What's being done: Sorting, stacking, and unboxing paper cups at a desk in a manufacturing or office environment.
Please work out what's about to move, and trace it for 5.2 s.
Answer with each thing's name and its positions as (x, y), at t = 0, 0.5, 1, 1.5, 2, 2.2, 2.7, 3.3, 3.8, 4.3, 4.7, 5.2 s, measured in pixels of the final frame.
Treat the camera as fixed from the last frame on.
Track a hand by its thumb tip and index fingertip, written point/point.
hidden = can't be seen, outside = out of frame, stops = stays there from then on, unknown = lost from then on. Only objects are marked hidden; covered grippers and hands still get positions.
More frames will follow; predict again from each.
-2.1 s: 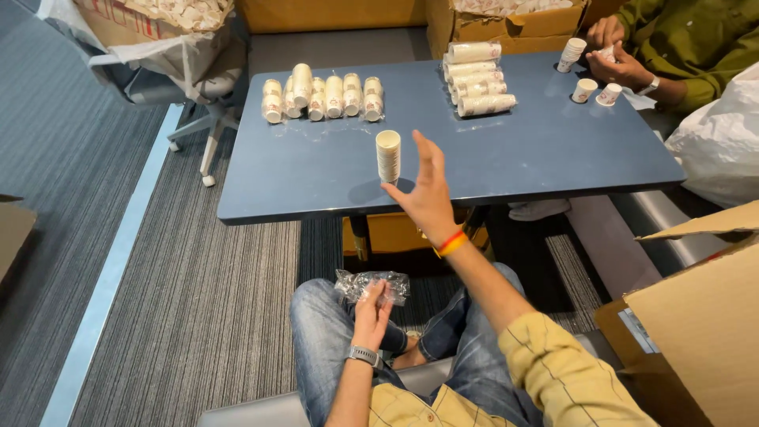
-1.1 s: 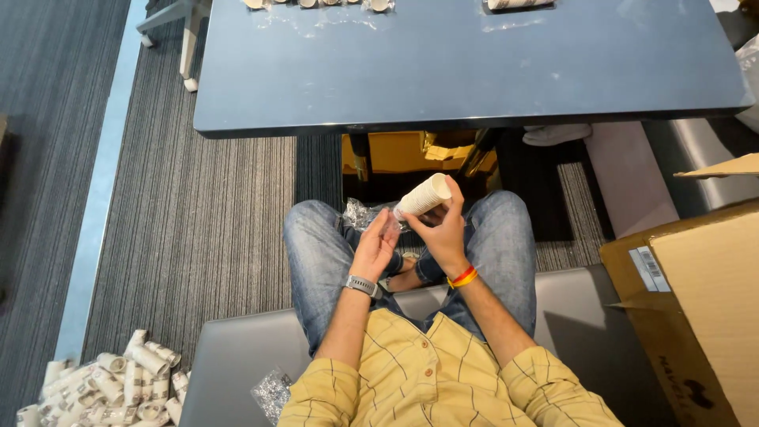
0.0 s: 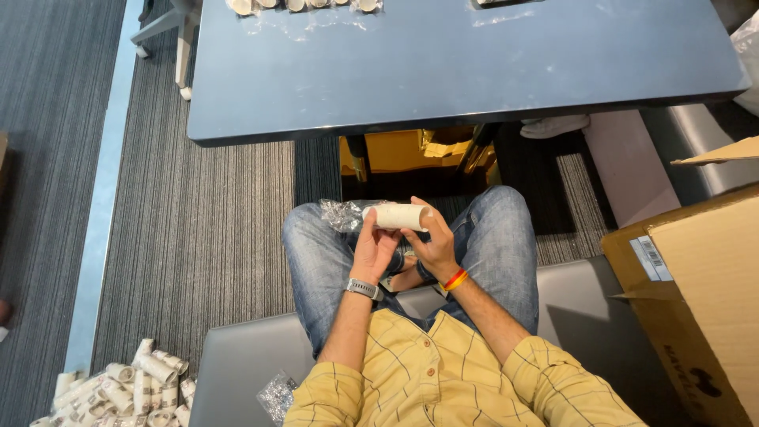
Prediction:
tall stack of paper cups: (396, 217) (383, 213) (386, 192) (395, 204) (404, 208) (412, 193) (397, 190) (405, 231) (402, 226) (399, 231) (408, 225) (410, 240)
clear plastic sleeve: (353, 215) (362, 198) (381, 174) (389, 197) (401, 205) (411, 189) (397, 186) (405, 229) (402, 225) (399, 231) (408, 225) (410, 240)
left hand: (371, 210)/(383, 204) (372, 207)/(392, 203) (386, 208)/(403, 211) (401, 217)/(414, 221) (425, 244)/(403, 226) (418, 235)/(401, 193) (390, 219)/(384, 199) (395, 228)/(391, 226) (406, 225)/(400, 212) (391, 228)/(396, 208) (395, 225)/(394, 219) (392, 210)/(390, 205)
right hand: (400, 229)/(415, 213) (389, 240)/(401, 220) (396, 235)/(395, 225) (412, 219)/(425, 212) (420, 219)/(418, 209) (423, 223)/(425, 216) (406, 226)/(410, 216) (411, 224)/(415, 222) (411, 221)/(410, 222) (412, 231)/(407, 208) (415, 222)/(415, 218) (416, 209)/(416, 205)

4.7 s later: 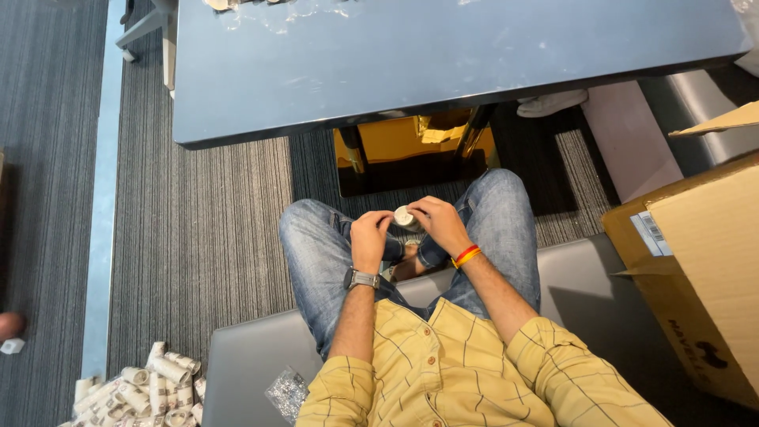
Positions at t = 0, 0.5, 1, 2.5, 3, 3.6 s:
tall stack of paper cups: (403, 217) (406, 232) (404, 252) (387, 253) (390, 245) (393, 232)
clear plastic sleeve: (403, 217) (406, 232) (404, 248) (387, 253) (390, 245) (393, 232)
left hand: (390, 218)/(389, 212) (386, 203)/(384, 198) (382, 204)/(387, 204) (382, 208)/(388, 213) (393, 209)/(401, 213) (409, 237)/(404, 223)
right hand: (410, 214)/(410, 209) (410, 200)/(410, 196) (414, 201)/(410, 203) (393, 227)/(390, 220) (403, 225)/(401, 222) (407, 220)/(405, 205)

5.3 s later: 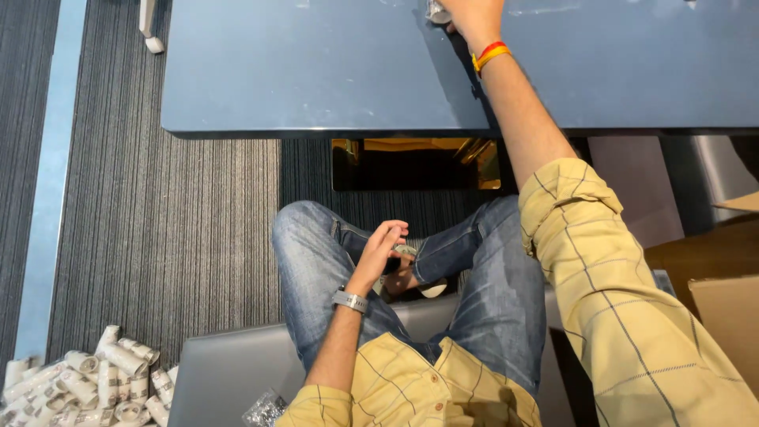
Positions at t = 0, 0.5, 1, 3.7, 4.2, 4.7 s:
tall stack of paper cups: (439, 11) hidden hidden outside stops
clear plastic sleeve: (439, 11) hidden hidden outside stops
left hand: (396, 228)/(406, 227) (396, 234)/(404, 232) (405, 243)/(402, 241) (419, 243)/(426, 242) (405, 257)/(421, 268) (424, 267)/(437, 249)

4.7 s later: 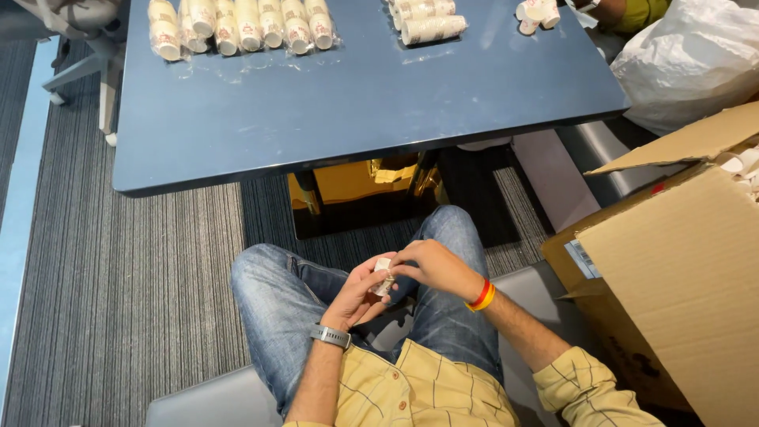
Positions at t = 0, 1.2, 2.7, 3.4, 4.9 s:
small bunch of nested paper cups: (382, 276) (352, 253) (354, 254) (351, 251) (360, 256)
white paper cup: hidden hidden (350, 124) (329, 108) (329, 108)
left hand: (384, 270)/(394, 253) (349, 250)/(359, 234) (344, 246)/(358, 235) (344, 245)/(358, 233) (350, 244)/(361, 239)
right hand: (395, 271)/(391, 263) (361, 259)/(357, 250) (360, 138)/(361, 133) (348, 235)/(344, 225) (355, 117)/(345, 106)

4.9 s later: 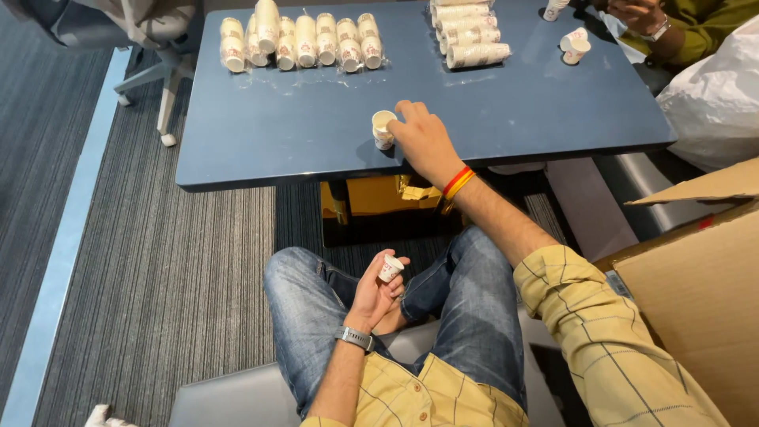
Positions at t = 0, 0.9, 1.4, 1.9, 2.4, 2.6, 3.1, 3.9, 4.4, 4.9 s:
small bunch of nested paper cups: (390, 269) (369, 263) (363, 273) (374, 271) (385, 267) (384, 264) (377, 266) (381, 266) (385, 269) (385, 275)
handful of loose paper cups: hidden hidden hidden hidden (409, 254) (402, 247) (405, 248) (428, 257) (422, 244) (391, 258)
left hand: (381, 257)/(392, 253) (361, 252)/(371, 247) (357, 258)/(365, 255) (370, 258)/(377, 254) (380, 266)/(387, 252) (382, 266)/(388, 244) (379, 261)/(382, 249) (378, 264)/(387, 248) (382, 263)/(393, 252) (389, 273)/(400, 259)

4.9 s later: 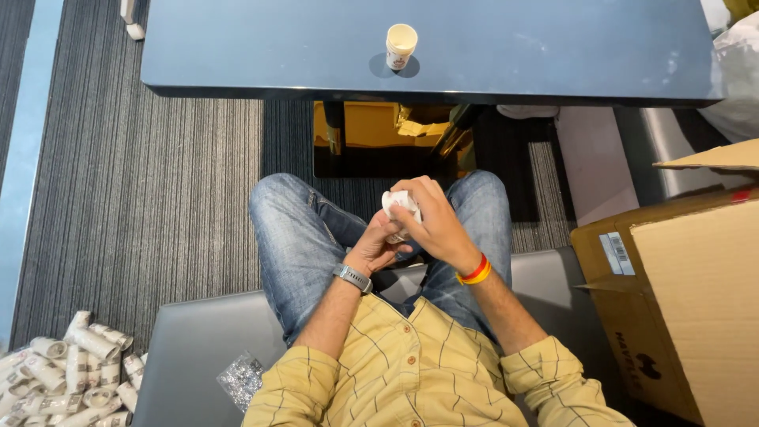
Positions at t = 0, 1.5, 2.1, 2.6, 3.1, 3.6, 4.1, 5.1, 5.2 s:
small bunch of nested paper cups: (393, 223) (386, 214) (382, 209) (382, 203) (378, 205) (295, 231) (203, 288) (186, 283) (174, 282)
handful of loose paper cups: (403, 206) (397, 205) (392, 197) (393, 191) (434, 12) (392, 8) stops
white paper cup: hidden (402, 204) (416, 13) (409, 30) stops
white paper cup: hidden hidden (261, 169) (261, 169) (261, 169) (261, 169) (261, 169) (222, 144) (252, 79)
left hand: (398, 222)/(410, 208) (391, 208)/(394, 195) (382, 201)/(386, 186) (380, 197)/(383, 183) (374, 196)/(377, 182) (297, 229)/(300, 216) (207, 284)/(191, 282) (196, 271)/(182, 269) (185, 266)/(169, 265)
right hand: (395, 207)/(398, 192) (414, 216)/(414, 208) (432, 25)/(432, 17) (397, 174)/(386, 140) (418, 27)/outside (377, 40)/outside (278, 159)/(277, 155) (264, 170)/(255, 163) (295, 128)/(284, 111)

